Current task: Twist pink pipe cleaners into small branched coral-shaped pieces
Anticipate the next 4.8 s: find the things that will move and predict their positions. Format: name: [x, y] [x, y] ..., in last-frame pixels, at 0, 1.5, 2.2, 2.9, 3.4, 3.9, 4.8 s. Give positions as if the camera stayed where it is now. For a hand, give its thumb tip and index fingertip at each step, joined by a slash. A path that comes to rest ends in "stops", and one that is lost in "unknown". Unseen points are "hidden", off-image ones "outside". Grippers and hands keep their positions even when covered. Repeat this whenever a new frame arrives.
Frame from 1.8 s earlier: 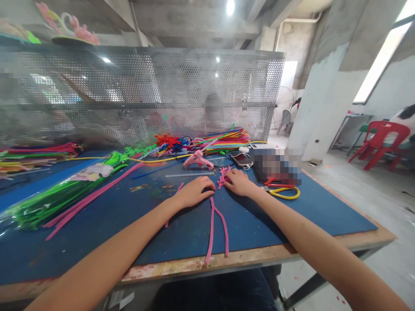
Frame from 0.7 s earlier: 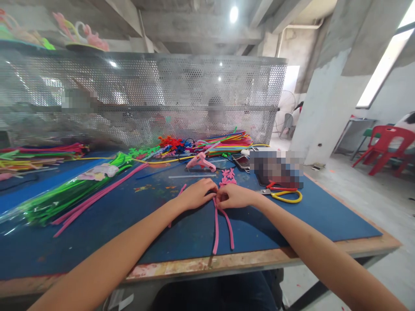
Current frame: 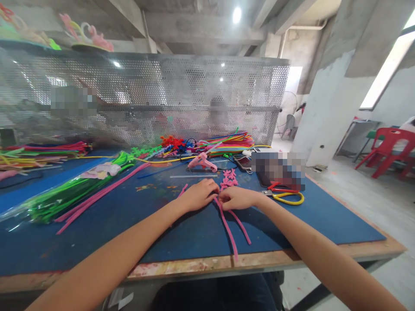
pink pipe cleaner piece: [222, 210] [222, 190] [216, 189] [208, 179] [208, 173] [207, 181] [207, 185]
left hand: [217, 196]/[219, 195] [185, 176]/[180, 179] [195, 171]/[194, 171] [213, 176]/[215, 174] [206, 168]/[208, 170] [208, 172]/[210, 172] [215, 182]/[216, 184]
right hand: [225, 208]/[227, 208] [236, 180]/[224, 172] [223, 188]/[224, 191] [217, 179]/[213, 186] [217, 183]/[215, 187] [219, 184]/[214, 170] [221, 184]/[218, 185]

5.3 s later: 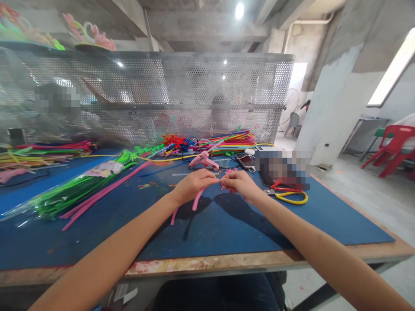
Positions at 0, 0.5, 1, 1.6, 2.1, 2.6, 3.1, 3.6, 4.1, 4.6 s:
pink pipe cleaner piece: [213, 181] [213, 180] [217, 179] [215, 169] [221, 172] [223, 176] [218, 173] [217, 172] [218, 173] [223, 175]
left hand: [214, 186]/[220, 182] [217, 182]/[221, 181] [215, 186]/[217, 188] [212, 169]/[213, 169] [221, 177]/[222, 184] [221, 179]/[225, 187] [218, 176]/[220, 178] [219, 175]/[221, 173] [219, 174]/[219, 176] [224, 183]/[222, 186]
right hand: [220, 180]/[223, 186] [222, 181]/[223, 183] [221, 181]/[223, 184] [228, 172]/[225, 173] [224, 182]/[220, 181] [222, 180]/[228, 178] [221, 180]/[225, 180] [216, 189]/[213, 189] [223, 176]/[221, 177] [223, 175]/[225, 175]

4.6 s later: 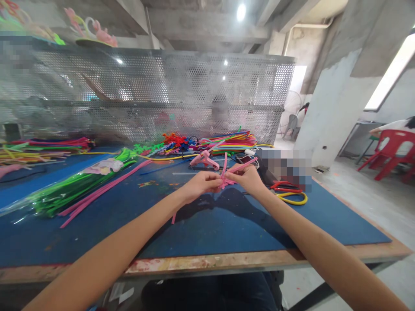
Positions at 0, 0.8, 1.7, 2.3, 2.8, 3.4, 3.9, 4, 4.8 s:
left hand: [226, 182]/[224, 185] [225, 180]/[219, 185] [223, 177]/[221, 179] [220, 175]/[218, 177] [210, 169]/[209, 165] [215, 174]/[219, 175] [219, 173]/[220, 176] [220, 173]/[220, 176] [219, 178]/[220, 176]
right hand: [224, 174]/[227, 174] [227, 178]/[226, 179] [223, 175]/[222, 175] [220, 179]/[217, 179] [222, 176]/[223, 180] [218, 178]/[221, 184] stops

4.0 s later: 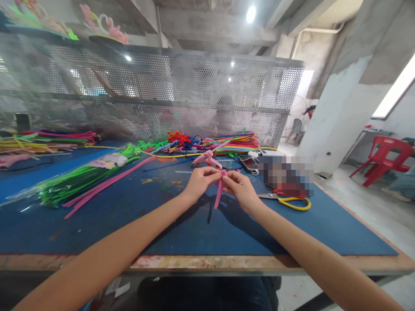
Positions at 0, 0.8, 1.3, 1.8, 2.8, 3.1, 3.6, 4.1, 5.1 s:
pink pipe cleaner piece: [222, 178] [224, 180] [220, 187] [225, 180] [224, 180] [223, 182] [222, 190] [224, 186] [224, 182]
left hand: [224, 174]/[223, 176] [223, 178]/[224, 177] [219, 185]/[218, 187] [225, 177]/[226, 173] [225, 174]/[225, 176] [224, 179]/[224, 181] [222, 188]/[221, 189] [221, 183]/[217, 193] [226, 179]/[219, 187]
right hand: [222, 176]/[222, 179] [223, 180]/[223, 182] [220, 187]/[220, 190] [222, 177]/[226, 181] [224, 178]/[224, 182] [224, 182]/[226, 184] [223, 190]/[227, 192] [224, 188]/[229, 191] [223, 188]/[225, 194]

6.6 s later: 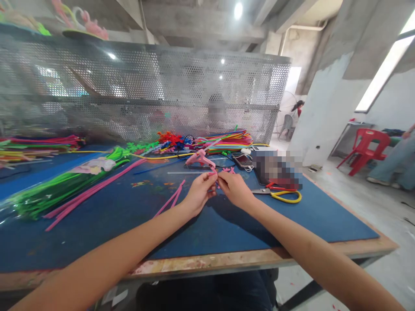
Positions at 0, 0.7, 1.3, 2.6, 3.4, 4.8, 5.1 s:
pink pipe cleaner piece: [215, 175] [212, 177] [214, 177] [216, 178] [208, 172] [228, 225] [227, 203]
left hand: [219, 175]/[216, 179] [212, 172]/[207, 169] [214, 173]/[210, 169] [216, 175]/[213, 174] [214, 175]/[208, 174] [225, 243]/[246, 212] [226, 214]/[232, 190]
right hand: [218, 179]/[217, 186] [217, 185]/[216, 193] [218, 180]/[217, 184] [216, 180]/[215, 184] [216, 180]/[216, 182] [212, 200]/[217, 202] [220, 216]/[225, 223]

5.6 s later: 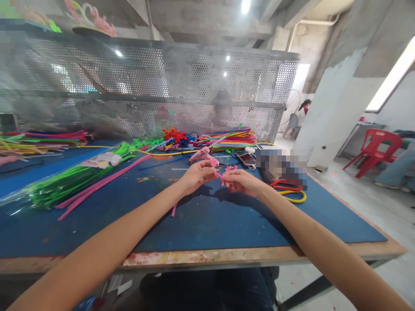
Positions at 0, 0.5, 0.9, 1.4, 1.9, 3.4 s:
left hand: [216, 171]/[215, 166] [220, 175]/[220, 171] [224, 179]/[223, 178] [222, 175]/[219, 174] [224, 178]/[224, 179] [223, 182]/[224, 185]
right hand: [224, 178]/[223, 182] [226, 172]/[224, 173] [226, 170]/[226, 171] [221, 178]/[223, 177] [223, 178]/[225, 174] [223, 178]/[220, 177]

